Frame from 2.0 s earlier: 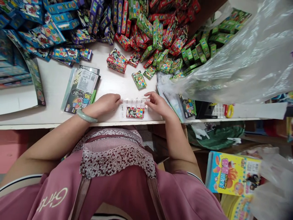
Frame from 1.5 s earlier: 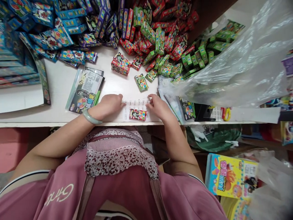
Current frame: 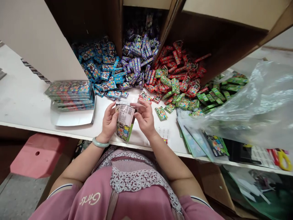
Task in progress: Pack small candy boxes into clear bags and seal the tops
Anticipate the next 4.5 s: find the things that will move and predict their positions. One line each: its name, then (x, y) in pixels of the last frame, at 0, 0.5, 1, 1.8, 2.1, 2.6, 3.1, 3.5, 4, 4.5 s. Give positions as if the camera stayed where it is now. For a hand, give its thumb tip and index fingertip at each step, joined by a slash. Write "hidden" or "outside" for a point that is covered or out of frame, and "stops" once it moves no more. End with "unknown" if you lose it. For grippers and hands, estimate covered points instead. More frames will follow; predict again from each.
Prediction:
clear bag with black and green printed card: (125, 122) (119, 116) (128, 109) (125, 112) (127, 116) (127, 115) (120, 109) (126, 116) (130, 122) (129, 124)
left hand: (118, 113)/(115, 102) (112, 109)/(106, 97) (123, 114)/(118, 104) (119, 115)/(117, 107) (118, 119)/(118, 112) (120, 117)/(118, 110) (115, 115)/(112, 108) (120, 119)/(118, 111) (125, 116)/(122, 101) (124, 109)/(121, 109)
right hand: (132, 112)/(136, 99) (121, 126)/(119, 121) (131, 111)/(126, 110) (128, 118)/(127, 117) (129, 118)/(132, 120) (131, 114)/(134, 112) (126, 132)/(132, 130) (130, 125)/(134, 124) (138, 118)/(143, 105) (137, 110)/(136, 112)

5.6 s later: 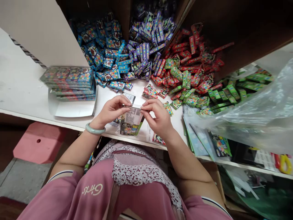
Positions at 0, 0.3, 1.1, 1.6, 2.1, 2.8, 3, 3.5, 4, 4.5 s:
clear bag with black and green printed card: (132, 122) (133, 121) (137, 120) (137, 119) (137, 116) (139, 119) (137, 118) (136, 117) (136, 118) (111, 104)
small clear sealing sticker: hidden hidden hidden hidden hidden (167, 119) (140, 101) (137, 99) (136, 100) hidden
left hand: (130, 111)/(127, 106) (132, 110)/(129, 106) (136, 105)/(136, 103) (137, 103)/(134, 102) (131, 102)/(127, 98) (135, 104)/(130, 104) (136, 103)/(132, 104) (139, 105)/(133, 102) (140, 106)/(134, 99) (101, 96)/(97, 88)
right hand: (142, 111)/(140, 112) (144, 110)/(142, 111) (146, 104)/(145, 105) (153, 109)/(149, 102) (176, 126)/(173, 124) (170, 117)/(170, 119) (139, 101)/(142, 102) (134, 99)/(139, 99) (135, 103)/(137, 102) (162, 114)/(160, 111)

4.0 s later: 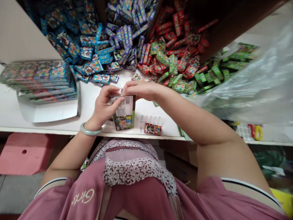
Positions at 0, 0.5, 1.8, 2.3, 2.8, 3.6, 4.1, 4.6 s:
clear bag with black and green printed card: (124, 112) (95, 101) (108, 108) (107, 107) (108, 112) (104, 110) (106, 110) (107, 109)
small green candy box: (157, 97) (157, 97) (150, 101) (136, 99) hidden hidden hidden hidden
small red candy box: (137, 84) (137, 84) (137, 84) (137, 84) (137, 84) (139, 89) (140, 98) (132, 99)
left hand: (125, 98)/(118, 91) (81, 93)/(73, 84) (118, 116)/(123, 100) (120, 117)/(120, 94) (120, 122)/(118, 101) (115, 117)/(113, 97) (119, 117)/(116, 98) (118, 117)/(115, 98)
right hand: (121, 96)/(123, 94) (152, 103)/(149, 101) (147, 101)/(153, 92) (135, 110)/(131, 91) (123, 122)/(121, 101) (142, 90)/(142, 90) (142, 93)/(143, 85) (132, 109)/(128, 92)

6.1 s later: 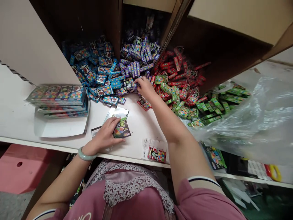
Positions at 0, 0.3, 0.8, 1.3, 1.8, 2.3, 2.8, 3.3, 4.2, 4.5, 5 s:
small purple candy box: (134, 86) (133, 106) (139, 114) (140, 114) (135, 126) (132, 132) hidden hidden hidden hidden hidden
small blue candy box: (110, 100) (110, 100) (110, 100) (110, 100) (110, 100) (110, 100) (110, 100) (112, 100) (144, 118) (137, 126) (132, 129)
left hand: (122, 137)/(122, 118) (121, 138)/(122, 119) (120, 139)/(121, 120) (122, 139)/(123, 121) (122, 140)/(123, 120) (125, 145)/(125, 123) (123, 144)/(122, 121) (121, 146)/(120, 121) (122, 139)/(122, 120) (124, 141)/(124, 120) (127, 141)/(123, 120)
right hand: (137, 88)/(132, 82) (139, 107)/(134, 106) (146, 114)/(142, 114) (136, 118)/(144, 110) (137, 136)/(129, 122) (132, 142)/(125, 124) (128, 111)/(125, 109) (118, 103)/(117, 102) (142, 126)/(141, 114) (136, 137)/(134, 122) (129, 140)/(130, 120)

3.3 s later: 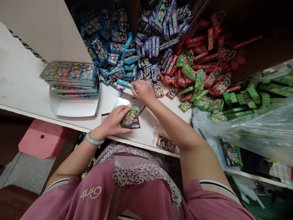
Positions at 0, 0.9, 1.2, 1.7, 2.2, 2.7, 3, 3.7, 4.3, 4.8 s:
clear bag with black and green printed card: (122, 119) (123, 117) (124, 117) (127, 117) (135, 120) (134, 125) (136, 127) (137, 127) (137, 129) (137, 133)
small blue candy box: (125, 84) (159, 106) (151, 114) (146, 115) (131, 103) (136, 109) (137, 111) (142, 112) (142, 116) (142, 122)
left hand: (132, 132)/(133, 107) (133, 126)/(134, 105) (135, 127)/(137, 105) (139, 127)/(136, 106) (129, 114)/(122, 96) (131, 120)/(133, 105) (133, 121)/(133, 108) (132, 118)/(133, 108) (136, 118)/(135, 113) (140, 119)/(132, 118)
right hand: (131, 87)/(129, 86) (155, 114)/(155, 101) (149, 124)/(148, 108) (141, 127)/(144, 106) (139, 110)/(133, 101) (140, 113)/(136, 109) (142, 113)/(136, 111) (151, 114)/(150, 113) (148, 119)/(150, 118) (145, 119)/(148, 120)

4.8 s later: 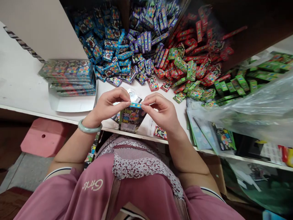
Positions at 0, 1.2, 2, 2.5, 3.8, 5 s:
left hand: (134, 104)/(127, 105) (134, 109)/(126, 109) (130, 110)/(126, 106) (134, 103)/(127, 103) (132, 105)/(127, 106) (125, 107)/(126, 106)
right hand: (139, 105)/(142, 106) (141, 111)/(138, 113) (140, 114)/(138, 112) (138, 111)/(135, 106) (139, 107)/(140, 110) (143, 109)/(139, 108)

